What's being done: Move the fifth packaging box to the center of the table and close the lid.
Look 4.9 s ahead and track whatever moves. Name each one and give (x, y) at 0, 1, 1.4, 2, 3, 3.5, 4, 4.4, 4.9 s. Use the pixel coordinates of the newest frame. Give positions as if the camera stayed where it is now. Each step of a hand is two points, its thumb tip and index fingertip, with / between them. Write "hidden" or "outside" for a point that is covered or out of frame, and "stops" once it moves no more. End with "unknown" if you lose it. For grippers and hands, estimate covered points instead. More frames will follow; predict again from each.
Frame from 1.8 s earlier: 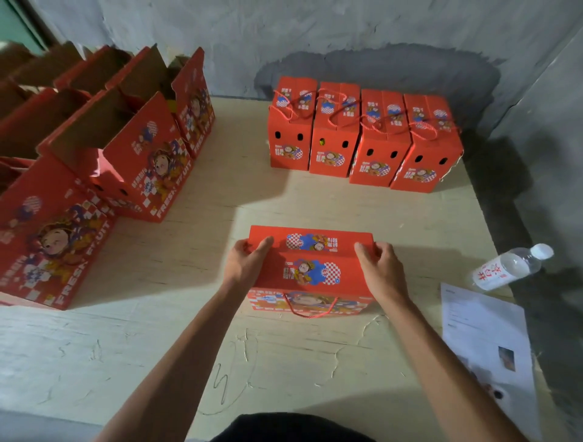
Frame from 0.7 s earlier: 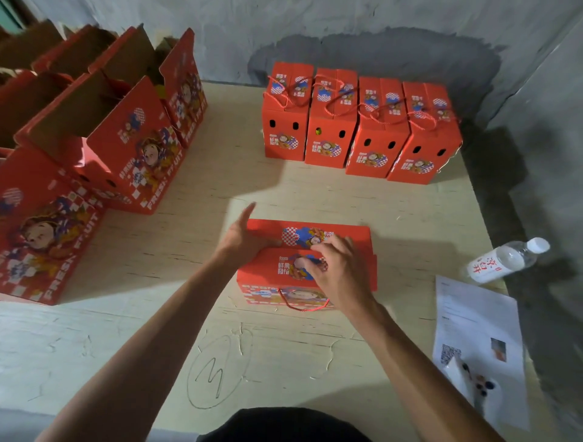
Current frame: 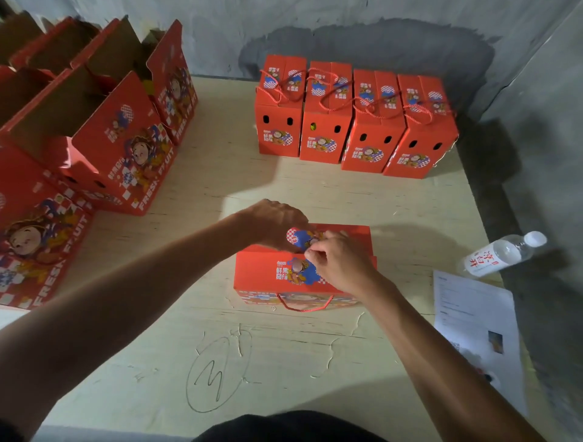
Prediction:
red fruit gift box: (303, 266) (304, 265) (304, 263) (304, 264) (306, 262) (306, 262) (306, 265) (307, 268) (267, 295)
left hand: (304, 249)/(313, 222) (288, 249)/(312, 218) (266, 234)/(265, 201) (261, 230)/(257, 219) (252, 244)/(258, 242) (263, 241)/(258, 237) (268, 243)/(260, 243) (270, 244)/(262, 249) (252, 265)/(221, 263)
right hand: (308, 249)/(309, 252) (309, 249)/(311, 246) (310, 252)/(312, 255) (268, 246)/(277, 252) (287, 258)/(301, 241) (368, 246)/(367, 255) (365, 249)/(376, 248) (360, 246)/(360, 264) (309, 308)/(329, 312)

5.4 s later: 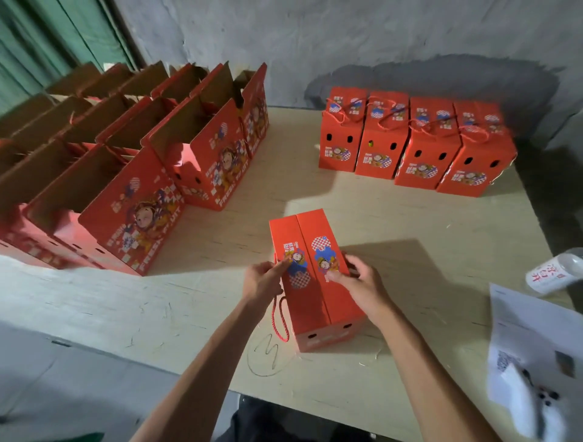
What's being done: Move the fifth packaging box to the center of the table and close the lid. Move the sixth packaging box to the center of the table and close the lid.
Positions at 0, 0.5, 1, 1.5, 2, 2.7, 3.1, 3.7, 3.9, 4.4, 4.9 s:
red fruit gift box: (314, 278) (297, 278) (275, 268) (254, 262) (246, 185) (289, 119) (308, 117) stops
red fruit gift box: (202, 153) (202, 153) (202, 153) (202, 153) (202, 153) (202, 153) (202, 153) (195, 148) (196, 150) (210, 162) (256, 193)
left hand: (290, 258)/(284, 276) (255, 197)/(268, 200) (256, 201)/(273, 205) (225, 179)/(240, 178) (227, 138)/(231, 133) (286, 118)/(282, 108) (309, 112)/(303, 105) (257, 99)/(251, 85) (229, 116)/(218, 94) (226, 144)/(228, 146) (257, 186)/(266, 186)
right hand: (327, 276)/(333, 263) (292, 261)/(309, 266) (270, 222)/(272, 227) (239, 172)/(226, 188) (233, 100)/(227, 108) (277, 62)/(270, 66) (306, 67)/(303, 73) (242, 78)/(248, 91) (216, 90)/(224, 105) (243, 131)/(262, 125) (292, 177)/(294, 185)

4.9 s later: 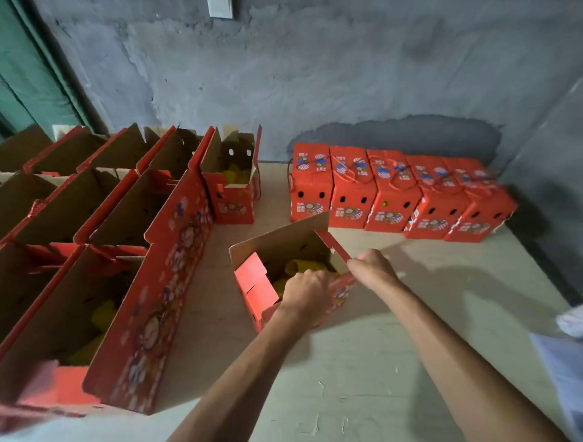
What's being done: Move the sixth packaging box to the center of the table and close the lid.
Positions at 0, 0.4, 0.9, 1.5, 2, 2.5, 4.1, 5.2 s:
red fruit gift box: (291, 278) (365, 306) (395, 327) (391, 326) (390, 327) (393, 345) (408, 356) (402, 357)
left hand: (320, 284)/(327, 280) (390, 320)/(398, 320) (455, 363)/(447, 357) (364, 320)/(359, 340) (365, 324)/(359, 334) (353, 336)/(341, 331) (410, 324)/(386, 265) unknown
right hand: (351, 265)/(354, 273) (440, 307)/(444, 313) (454, 328)/(471, 347) (474, 314)/(479, 348) (465, 323)/(460, 338) (477, 343)/(470, 342) (457, 314)/(472, 281) (462, 354)/(439, 324)

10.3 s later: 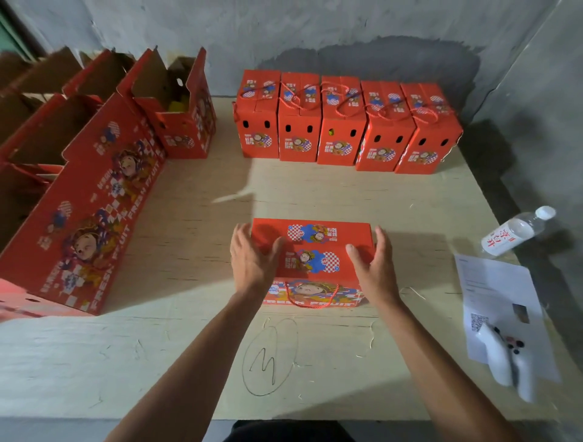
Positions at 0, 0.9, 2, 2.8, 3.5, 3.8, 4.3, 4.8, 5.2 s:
red fruit gift box: (313, 261) (310, 262) (288, 260) (280, 271) (244, 248) (193, 179) (182, 132) (195, 134) (209, 164)
red fruit gift box: (178, 107) (178, 107) (178, 107) (178, 107) (178, 107) (178, 107) (170, 94) (176, 109) (179, 151)
left hand: (285, 241)/(258, 234) (270, 240)/(266, 251) (272, 253)/(269, 264) (259, 234)/(280, 227) (200, 193)/(208, 196) (155, 145)/(160, 156) (166, 119)/(166, 99) (172, 121)/(177, 117) (170, 168)/(166, 165)
right hand: (349, 247)/(371, 230) (360, 245)/(359, 247) (330, 246)/(332, 260) (280, 240)/(286, 253) (228, 158)/(241, 176) (203, 106)/(208, 123) (196, 92)/(205, 107) (217, 99)/(218, 111) (229, 102)/(225, 114)

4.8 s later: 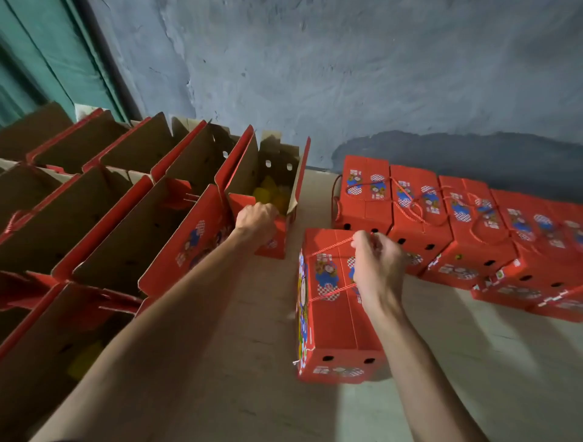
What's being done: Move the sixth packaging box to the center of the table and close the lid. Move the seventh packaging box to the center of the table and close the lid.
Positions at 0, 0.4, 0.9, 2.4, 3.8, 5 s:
red fruit gift box: (339, 305) (374, 377) outside (310, 161) (311, 200) (311, 200)
red fruit gift box: (267, 196) (267, 255) (260, 346) (273, 265) (274, 292) outside
left hand: (270, 225)/(275, 217) (266, 301)/(258, 292) (313, 354)/(285, 366) (298, 138)/(297, 130) (300, 242)/(299, 224) outside
right hand: (360, 238)/(361, 257) (409, 278)/(403, 299) (442, 324)/(421, 359) (325, 62)/(311, 67) (295, 238)/(297, 252) outside

